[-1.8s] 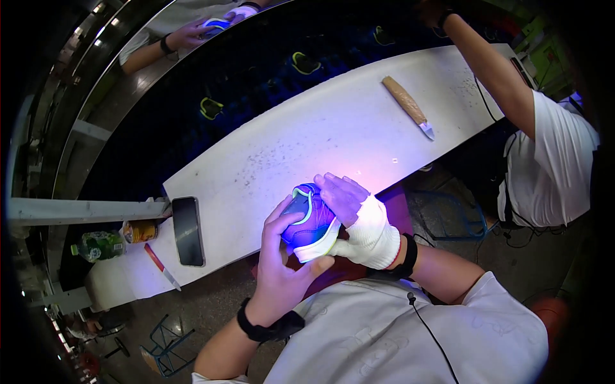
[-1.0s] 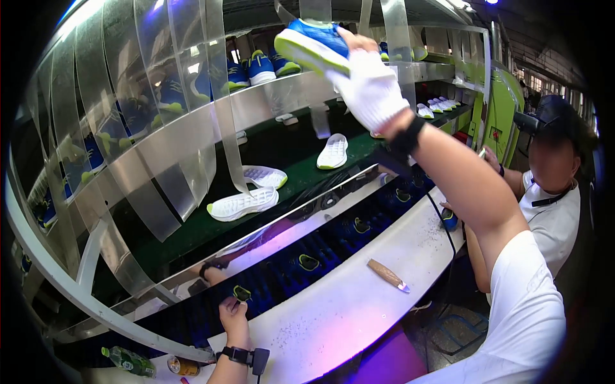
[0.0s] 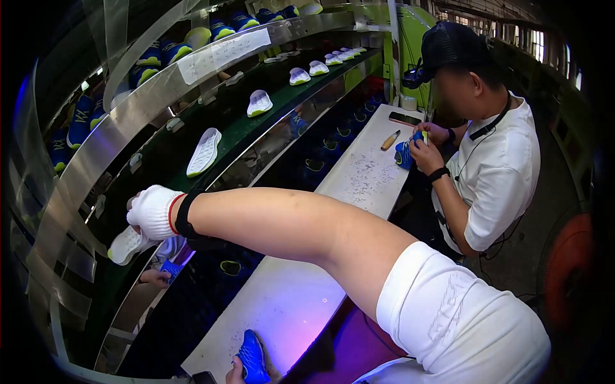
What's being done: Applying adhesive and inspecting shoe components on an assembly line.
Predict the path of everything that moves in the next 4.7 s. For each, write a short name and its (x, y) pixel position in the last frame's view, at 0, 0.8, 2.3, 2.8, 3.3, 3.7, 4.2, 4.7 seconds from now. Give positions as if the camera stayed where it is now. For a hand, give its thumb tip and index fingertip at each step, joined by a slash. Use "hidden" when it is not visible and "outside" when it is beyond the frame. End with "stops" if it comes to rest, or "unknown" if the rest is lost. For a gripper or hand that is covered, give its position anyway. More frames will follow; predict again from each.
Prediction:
blue shoe upper: (252, 356) (258, 346) (294, 355) (295, 357) (286, 364) (282, 371) (290, 367) (309, 348)
white and lime shoe sole: (130, 244) (260, 314) (317, 371) (316, 380) outside outside outside (332, 362)
left hand: (237, 358)/(251, 354) (268, 350)/(252, 343) (315, 376)/(300, 380) outside/(289, 380) outside/(287, 379) outside/(276, 377) outside/(277, 370) (333, 365)/(314, 361)
right hand: (148, 231)/(143, 228) (276, 341)/(255, 300) (321, 378)/(325, 364) (319, 382)/(312, 368) (312, 376)/(308, 365) outside/(303, 367) (313, 379)/(304, 355) (328, 376)/(314, 354)

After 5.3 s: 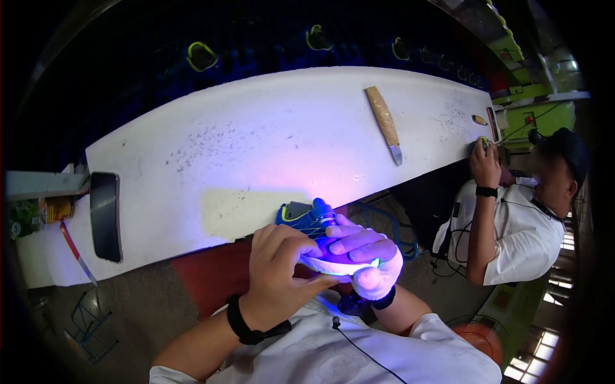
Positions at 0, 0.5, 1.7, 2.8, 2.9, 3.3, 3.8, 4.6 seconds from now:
blue shoe upper: (312, 228) (250, 232) (333, 213) hidden hidden hidden hidden hidden
white and lime shoe sole: (332, 266) (287, 222) (358, 227) hidden hidden hidden hidden hidden
blue shoe upper: (201, 56) (201, 56) (201, 56) (201, 56) (201, 56) (156, 80) (180, 120) (287, 224)
left hand: (335, 278)/(316, 252) (268, 247)/(267, 189) (325, 231)/(316, 213) (179, 171)/(155, 137) (179, 161)/(156, 128) (188, 77)/(158, 73) (188, 120)/(194, 121) (239, 180)/(226, 150)
right hand: (361, 280)/(351, 256) (321, 229)/(307, 160) (359, 206)/(317, 179) unknown

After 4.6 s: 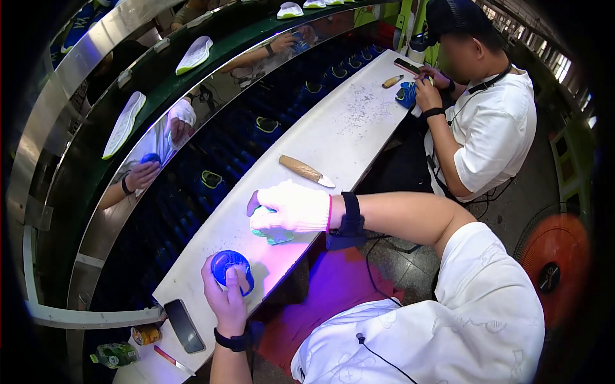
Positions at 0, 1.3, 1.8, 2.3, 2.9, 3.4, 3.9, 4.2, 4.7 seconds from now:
blue shoe upper: (232, 271) (244, 280) (243, 287) (237, 301) (265, 274) (262, 267) (237, 290) (238, 280) (224, 275)
white and lime shoe sole: (269, 226) (268, 307) (259, 316) (259, 321) (291, 290) (290, 280) (268, 268) (254, 256) (243, 265)
left hand: (233, 267)/(222, 257) (259, 312)/(250, 307) (272, 324)/(244, 312) (266, 325)/(227, 306) (300, 302)/(280, 294) (304, 283)/(282, 283) (269, 295)/(234, 260) (276, 296)/(248, 269) (251, 281)/(230, 274)
right hand: (256, 230)/(256, 218) (273, 315)/(277, 295) (273, 310)/(273, 292) (266, 320)/(266, 305) (292, 307)/(276, 276) (292, 295)/(284, 274) (304, 261)/(305, 263) (257, 285)/(244, 256) (219, 253)/(222, 257)

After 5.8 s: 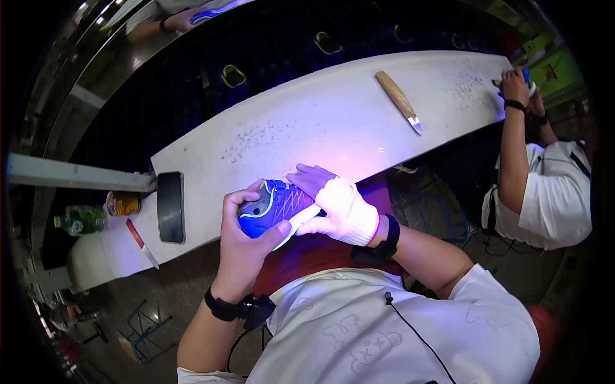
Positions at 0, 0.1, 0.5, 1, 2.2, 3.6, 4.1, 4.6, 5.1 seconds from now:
blue shoe upper: (272, 207) (274, 209) (305, 184) hidden hidden hidden hidden hidden hidden
white and lime shoe sole: (299, 222) (300, 220) (317, 217) hidden hidden hidden hidden hidden hidden
blue shoe upper: (233, 76) (233, 76) (233, 76) (233, 93) (262, 154) (292, 197) (295, 207) (277, 215) (264, 223)
white and lime shoe sole: (143, 7) (143, 7) (143, 7) (143, 7) outside (304, 228) (305, 239) (284, 247) (273, 244)
left hand: (292, 233)/(262, 198) (286, 224)/(259, 200) (303, 188)/(284, 149) (246, 93)/(215, 101) (271, 191)/(255, 160) (295, 246)/(274, 234) (280, 249)/(259, 231) (295, 281)/(268, 244) (273, 266)/(261, 254)
right hand: (301, 237)/(299, 180) (299, 233)/(294, 180) (317, 214)/(308, 162) unknown

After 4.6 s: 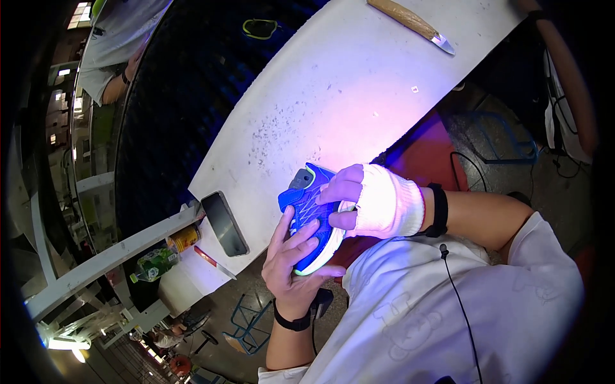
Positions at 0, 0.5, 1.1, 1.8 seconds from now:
blue shoe upper: (309, 213) (305, 220) (328, 197) (354, 170)
white and lime shoe sole: (327, 250) (331, 245) (349, 238) (432, 183)
left hand: (352, 273)/(313, 243) (329, 256)/(312, 250) (324, 248)/(297, 214) (393, 211)/(370, 212)
right hand: (343, 233)/(335, 219) (332, 236)/(329, 206) (351, 226)/(359, 183) (382, 237)/(367, 184)

